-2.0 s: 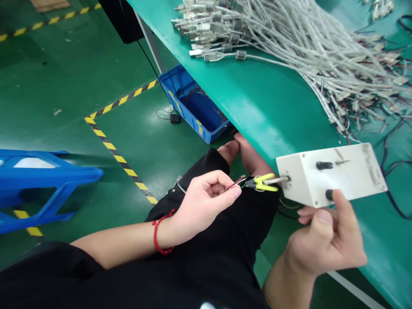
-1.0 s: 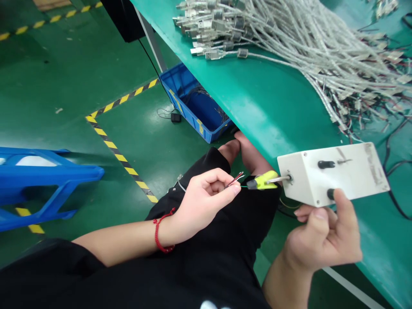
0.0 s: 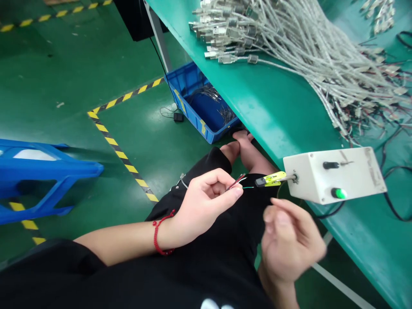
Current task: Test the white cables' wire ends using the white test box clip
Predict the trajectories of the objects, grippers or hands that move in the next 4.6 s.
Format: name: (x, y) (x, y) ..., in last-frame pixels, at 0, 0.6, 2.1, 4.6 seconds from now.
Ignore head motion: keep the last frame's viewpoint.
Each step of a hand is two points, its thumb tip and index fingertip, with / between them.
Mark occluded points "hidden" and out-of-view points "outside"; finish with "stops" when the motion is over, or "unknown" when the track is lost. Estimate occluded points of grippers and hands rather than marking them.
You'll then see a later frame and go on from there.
white cable with stripped wire ends: (237, 181) (242, 203) (236, 195) (231, 193)
left hand: (245, 191)/(235, 195) (255, 213)/(250, 209) (242, 201)/(243, 195) (244, 196)/(243, 195)
right hand: (280, 212)/(279, 203) (255, 204)/(254, 206) (285, 191)/(257, 194) unknown

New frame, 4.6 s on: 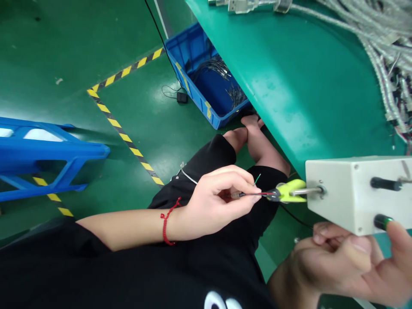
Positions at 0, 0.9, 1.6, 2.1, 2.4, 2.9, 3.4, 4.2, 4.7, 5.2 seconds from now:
white cable with stripped wire ends: (245, 195) (245, 195) (242, 195) (239, 201) (244, 213) (246, 197) (244, 191) (249, 191) stops
left hand: (261, 200)/(260, 200) (260, 202)/(260, 201) (258, 202)/(256, 201) (255, 209)/(252, 209) (260, 223)/(258, 223) (259, 205)/(254, 205) (258, 200)/(254, 197) (263, 200)/(258, 197) (263, 198)/(256, 198) (262, 198)/(260, 197)

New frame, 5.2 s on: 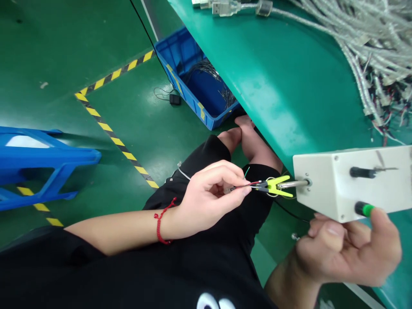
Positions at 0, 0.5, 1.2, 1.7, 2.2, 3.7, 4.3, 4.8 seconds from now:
white cable with stripped wire ends: (238, 187) (238, 190) (238, 190) (236, 190) (231, 191) (234, 188) (233, 191) (237, 190)
left hand: (252, 193)/(249, 193) (252, 196)/(250, 196) (253, 196)/(247, 196) (251, 196)/(245, 197) (242, 198)/(236, 200) (246, 197)/(240, 195) (244, 202)/(239, 196) (249, 199)/(243, 194)

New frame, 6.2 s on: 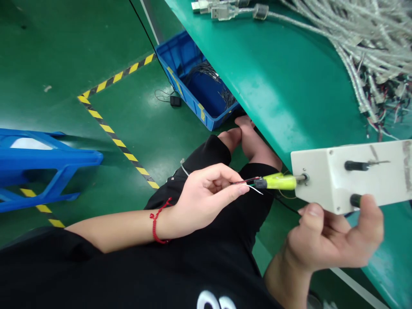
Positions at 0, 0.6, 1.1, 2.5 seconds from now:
white cable with stripped wire ends: (238, 182) (235, 182) (229, 182) (238, 216)
left hand: (255, 190)/(242, 188) (251, 192)/(240, 188) (240, 192)/(230, 189) (245, 228)/(245, 225)

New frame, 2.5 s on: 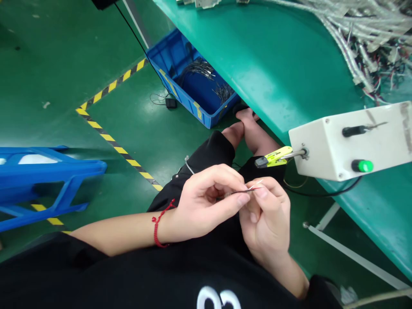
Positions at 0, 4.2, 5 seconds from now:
white cable with stripped wire ends: (241, 191) hidden (204, 180)

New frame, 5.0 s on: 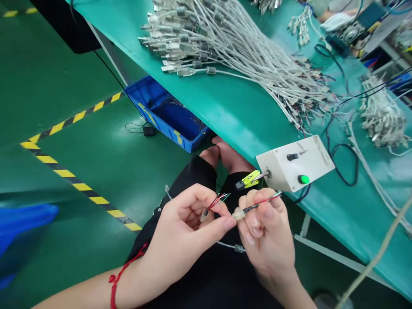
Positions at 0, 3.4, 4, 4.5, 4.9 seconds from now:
white cable with stripped wire ends: (206, 213) (209, 194) (210, 197) (212, 197) (213, 200)
white cable with stripped wire ends: (239, 215) (237, 210) (228, 210) (231, 209) (233, 211)
left hand: (234, 217)/(219, 218) (222, 196)/(209, 201) (235, 195)/(222, 193) (239, 193)/(222, 192) (240, 194)/(221, 194)
right hand: (260, 202)/(259, 204) (242, 197)/(242, 212) (235, 203)/(237, 213) (234, 205)/(236, 213) (237, 207)/(239, 215)

